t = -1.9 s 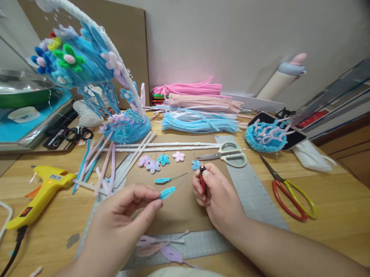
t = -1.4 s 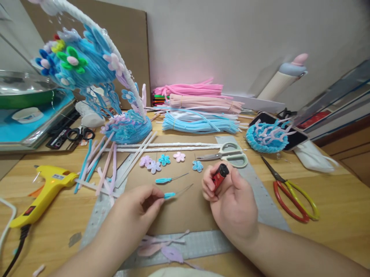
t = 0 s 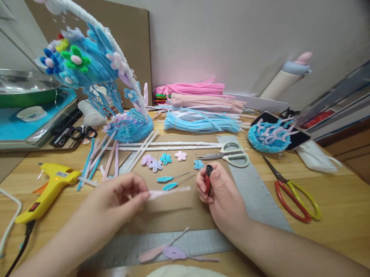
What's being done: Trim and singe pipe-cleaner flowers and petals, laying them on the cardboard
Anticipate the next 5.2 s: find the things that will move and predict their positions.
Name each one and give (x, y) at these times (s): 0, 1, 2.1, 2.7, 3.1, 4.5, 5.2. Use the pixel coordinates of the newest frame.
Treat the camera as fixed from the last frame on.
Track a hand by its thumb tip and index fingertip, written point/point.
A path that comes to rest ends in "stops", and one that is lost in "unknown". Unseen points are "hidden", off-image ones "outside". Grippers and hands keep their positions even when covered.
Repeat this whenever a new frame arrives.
red and black lighter: (208, 179) (197, 179) (201, 179) (200, 180) (197, 182) (195, 192) (189, 195)
light pink pipe-cleaner petal: (154, 195) (149, 177) (153, 179) (155, 182) (157, 182) (165, 188) (164, 185)
left hand: (153, 193)/(146, 202) (142, 178)/(134, 177) (144, 182)/(137, 180) (146, 183)/(140, 182) (148, 183)/(141, 184) (156, 188)/(150, 188) (156, 186)/(150, 180)
right hand: (212, 166)/(205, 177) (191, 180)/(199, 183) (199, 181)/(207, 181) (197, 182)/(210, 183) (193, 186)/(207, 185) (185, 195)/(200, 191) (177, 196)/(194, 194)

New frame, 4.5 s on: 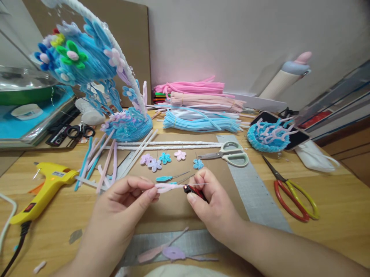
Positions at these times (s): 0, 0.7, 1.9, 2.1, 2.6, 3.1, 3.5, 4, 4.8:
left hand: (156, 188)/(149, 188) (155, 186)/(150, 180) (159, 184)/(148, 178) (160, 186)/(149, 176) (163, 189)/(153, 183) (165, 190)/(155, 184) (159, 186)/(149, 180) (160, 186)/(149, 180) (163, 191)/(151, 186)
right hand: (185, 195)/(200, 191) (176, 196)/(194, 194) (177, 198)/(187, 192) (177, 199)/(189, 191) (188, 191)/(195, 187) (183, 195)/(192, 190) (177, 199)/(189, 194) (177, 198)/(188, 192) (180, 194)/(189, 191)

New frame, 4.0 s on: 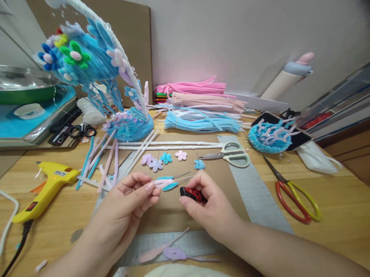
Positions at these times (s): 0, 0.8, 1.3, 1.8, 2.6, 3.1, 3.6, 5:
red and black lighter: (192, 195) (195, 192) (204, 179) (206, 177) (221, 181) (214, 182) (211, 184) (209, 177)
light pink pipe-cleaner petal: (162, 183) (167, 189) (161, 183) (162, 183) (144, 178) (146, 181) stops
peach pipe-cleaner petal: (151, 254) (151, 254) (151, 254) (151, 254) (151, 254) (151, 254) (151, 254) (154, 232)
left hand: (161, 186)/(150, 180) (165, 191)/(152, 185) (161, 191)/(146, 191) (158, 195)/(146, 194) (143, 175)/(136, 175) (142, 179)/(141, 183) (146, 179)/(149, 183) (162, 228)/(149, 237)
right hand: (178, 199)/(189, 193) (181, 194)/(190, 191) (201, 177)/(206, 183) (202, 177)/(207, 180) (227, 169)/(218, 178) (224, 169)/(212, 179) (221, 171)/(210, 179) (219, 162)/(210, 172)

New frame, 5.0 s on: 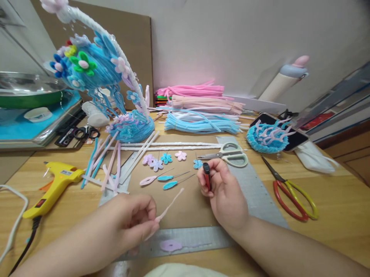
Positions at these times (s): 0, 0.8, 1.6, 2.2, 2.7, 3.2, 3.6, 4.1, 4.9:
red and black lighter: (207, 175) (212, 170) (217, 172) (216, 173) (215, 174) (214, 176) (210, 180) (204, 186) (201, 187)
peach pipe-cleaner petal: (155, 225) (181, 183) (174, 183) (177, 184) (178, 184) (179, 186) (181, 188) (182, 190) (179, 182)
left hand: (162, 223)/(150, 232) (185, 182)/(177, 186) (172, 185)/(161, 187) (176, 187)/(165, 190) (179, 187)/(166, 190) (183, 187)/(169, 191) (184, 189)/(172, 194) (185, 189)/(174, 195) (180, 188)/(170, 189)
right hand: (216, 161)/(208, 171) (214, 170)/(210, 172) (215, 171)/(210, 179) (211, 175)/(216, 178) (211, 176)/(214, 179) (210, 177)/(213, 181) (207, 183)/(210, 187) (199, 188)/(204, 190) (198, 187)/(202, 192)

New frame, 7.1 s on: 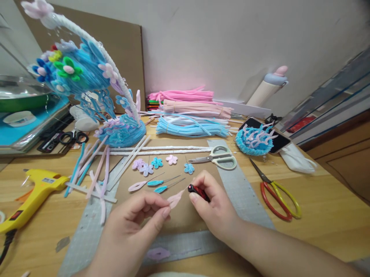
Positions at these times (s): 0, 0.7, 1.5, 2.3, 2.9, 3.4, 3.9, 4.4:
red and black lighter: (198, 192) (195, 197) (202, 225) (202, 225) (187, 226) (197, 198) (198, 197) (195, 200)
peach pipe-cleaner petal: (175, 200) (174, 201) (173, 204) (170, 202) (163, 190) (172, 199) stops
left hand: (170, 210)/(169, 212) (172, 209)/(168, 211) (163, 215)/(173, 217) (162, 214)/(169, 214) (158, 197)/(153, 200) (172, 203)/(166, 204) (171, 200)/(165, 205) (172, 200)/(166, 202)
right hand: (189, 194)/(194, 194) (183, 199)/(190, 198) (186, 209)/(180, 199) (195, 206)/(190, 214) (183, 224)/(178, 218) (184, 199)/(194, 205) (189, 200)/(192, 203) (184, 202)/(193, 208)

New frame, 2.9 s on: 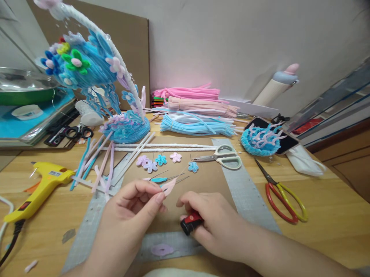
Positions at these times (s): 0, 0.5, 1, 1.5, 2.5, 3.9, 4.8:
red and black lighter: (191, 223) (202, 196) (203, 195) (200, 198) (199, 198) (221, 178) (190, 222)
peach pipe-cleaner petal: (169, 187) (179, 196) (181, 195) (179, 195) (177, 198) stops
left hand: (163, 194)/(159, 196) (179, 200)/(172, 201) (177, 197)/(171, 202) (178, 197)/(171, 199) (168, 210)/(179, 217) (148, 251)/(161, 255) (153, 243)/(161, 250)
right hand: (187, 221)/(182, 215) (189, 197)/(199, 202) (194, 197)/(197, 201) (189, 200)/(198, 205) (188, 200)/(196, 207) (217, 175)/(213, 186) (193, 225)/(184, 226)

